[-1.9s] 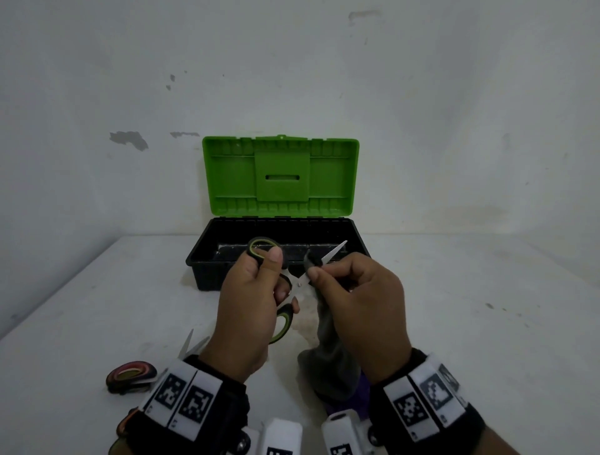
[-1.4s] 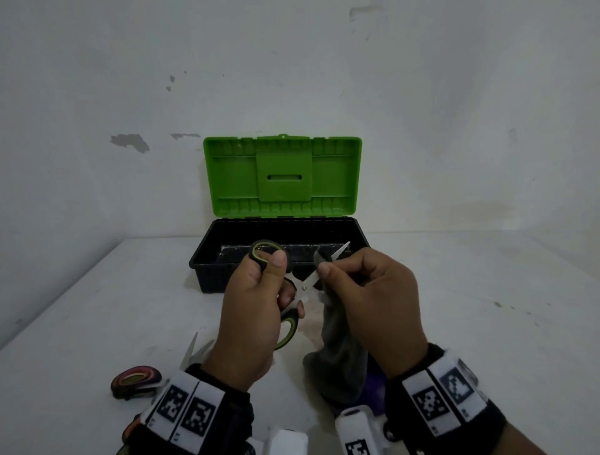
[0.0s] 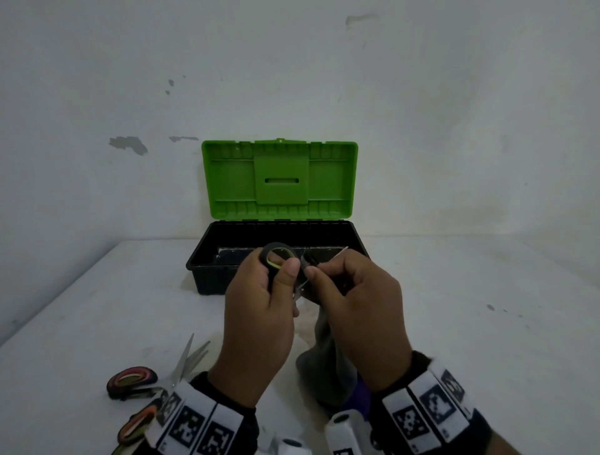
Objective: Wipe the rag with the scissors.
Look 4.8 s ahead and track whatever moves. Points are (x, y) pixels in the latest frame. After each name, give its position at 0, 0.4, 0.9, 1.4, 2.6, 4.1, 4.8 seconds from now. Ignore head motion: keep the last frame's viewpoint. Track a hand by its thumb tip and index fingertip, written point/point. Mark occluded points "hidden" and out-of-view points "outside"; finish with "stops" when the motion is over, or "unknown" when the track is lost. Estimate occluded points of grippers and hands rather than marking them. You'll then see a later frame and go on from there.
green and black scissors: (298, 287) (299, 287) (302, 286) (306, 288) (296, 290) (290, 295) (300, 334)
grey and purple rag: (328, 364) (326, 362) (331, 349) (331, 342) (334, 351) (331, 353) (346, 342)
left hand: (291, 257)/(295, 272) (293, 265)/(293, 275) (293, 267)/(292, 279) (300, 272)/(297, 284) (275, 253)/(282, 271) (272, 257)/(280, 276) (296, 290)/(296, 313)
right hand: (310, 270)/(315, 278) (315, 260)/(321, 272) (326, 254)/(331, 265) (334, 248)/(340, 263) (324, 265)/(335, 274) (322, 267)/(333, 279) (352, 239)/(361, 239)

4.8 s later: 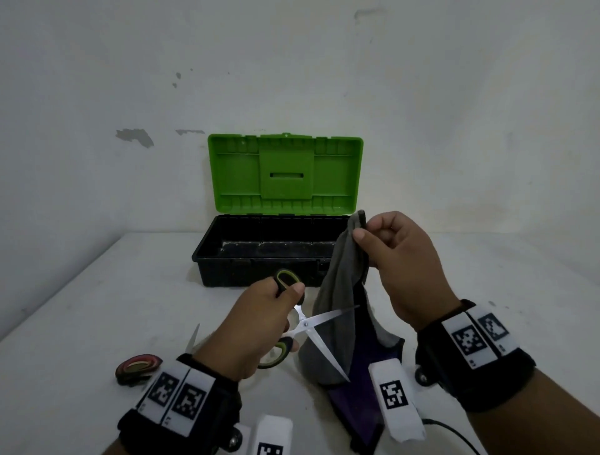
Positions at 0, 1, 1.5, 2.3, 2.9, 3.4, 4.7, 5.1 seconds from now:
green and black scissors: (306, 325) (304, 266) (314, 296) (302, 287) (312, 295) (313, 294) (268, 273) (278, 264)
grey and purple rag: (351, 333) (328, 340) (337, 345) (380, 307) (338, 344) (339, 345) (391, 342) (384, 346)
left hand: (302, 282)/(302, 304) (314, 266)/(311, 282) (320, 272)/(319, 285) (284, 251)/(292, 269) (303, 261)/(310, 280) (302, 260)/(309, 276) (240, 246)/(251, 257) (250, 251)/(258, 254)
right hand: (358, 233)/(367, 233) (326, 316)/(327, 308) (338, 314)/(339, 317) (409, 263)/(390, 277) (329, 310)/(339, 306) (325, 305)/(339, 325) (382, 306)/(400, 317) (365, 307)/(365, 289)

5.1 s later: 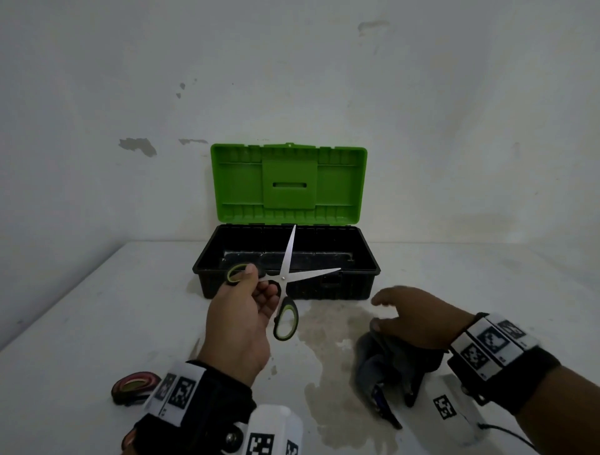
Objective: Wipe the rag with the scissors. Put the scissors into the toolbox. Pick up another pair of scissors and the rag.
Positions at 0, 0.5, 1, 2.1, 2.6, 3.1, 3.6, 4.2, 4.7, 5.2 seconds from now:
green and black scissors: (282, 279) (311, 284) (311, 281) hidden hidden hidden hidden hidden hidden hidden
grey and purple rag: (392, 364) (379, 368) stops
left hand: (253, 265)/(262, 268) (281, 281)/(289, 282) (285, 289)/(284, 286) unknown
right hand: (371, 322)/(371, 304) (322, 304)/(320, 323) (320, 309)/(315, 318) unknown

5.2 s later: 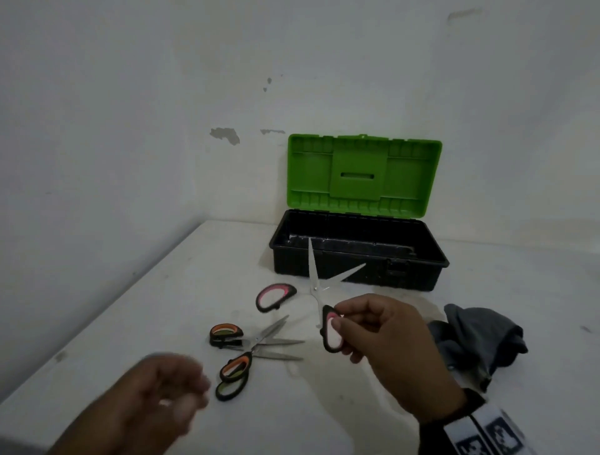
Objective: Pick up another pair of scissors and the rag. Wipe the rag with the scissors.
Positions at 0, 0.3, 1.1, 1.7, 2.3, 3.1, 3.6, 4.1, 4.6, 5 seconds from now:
grey and purple rag: (478, 340) (478, 340) (468, 346) (480, 329) (444, 343) (424, 327) (432, 337) (434, 329) (435, 324) (431, 314)
pink and black scissors: hidden (371, 310) (422, 306) (407, 283) (402, 286) (397, 286) (397, 288) (398, 282) (400, 276) (393, 270)

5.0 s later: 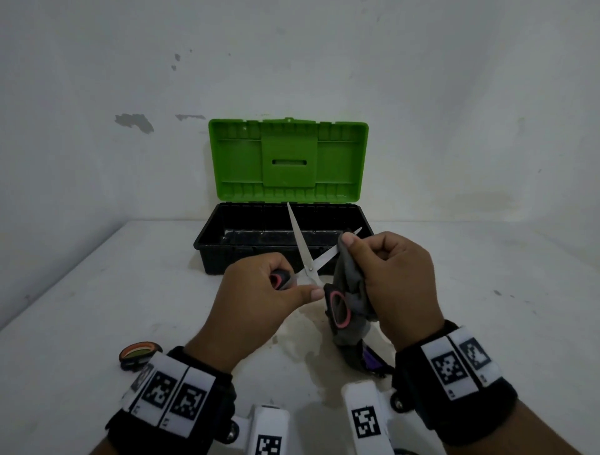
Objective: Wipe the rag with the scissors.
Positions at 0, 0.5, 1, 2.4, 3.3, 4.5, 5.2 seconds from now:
grey and purple rag: (354, 310) (354, 306) (358, 300) (340, 309) (351, 294) (364, 303) (364, 307)
right hand: (348, 231)/(354, 256) (348, 226)/(353, 251) (357, 222)/(360, 248) (341, 236)/(349, 256) (360, 217)/(367, 242) (345, 236)/(358, 253) (349, 238)/(361, 260)

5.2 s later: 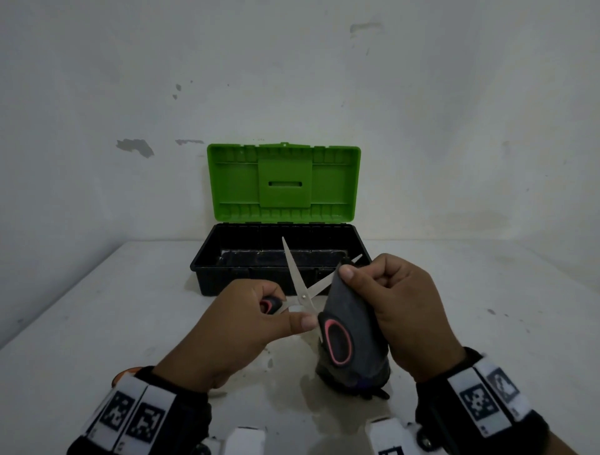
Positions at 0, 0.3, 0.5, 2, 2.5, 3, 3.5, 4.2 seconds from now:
grey and purple rag: (359, 336) (363, 338) (369, 331) (384, 348) (381, 371) (366, 377) (351, 369) (353, 364)
pink and black scissors: (304, 296) (307, 299) (308, 299) (299, 319) (308, 328) (312, 322) (307, 308) (310, 306)
left hand: (321, 319)/(276, 321) (324, 322)/(279, 325) (325, 322)/(282, 325) (267, 266)/(286, 266) (280, 271)/(296, 275) (289, 280)/(306, 274) (282, 270)/(298, 275) (280, 272)/(297, 277)
right hand: (343, 267)/(356, 287) (344, 272)/(358, 291) (360, 256)/(374, 279) (362, 300)/(358, 295) (346, 319)/(341, 316) (324, 321)/(328, 317) (311, 299)/(324, 305) (322, 286)/(335, 297)

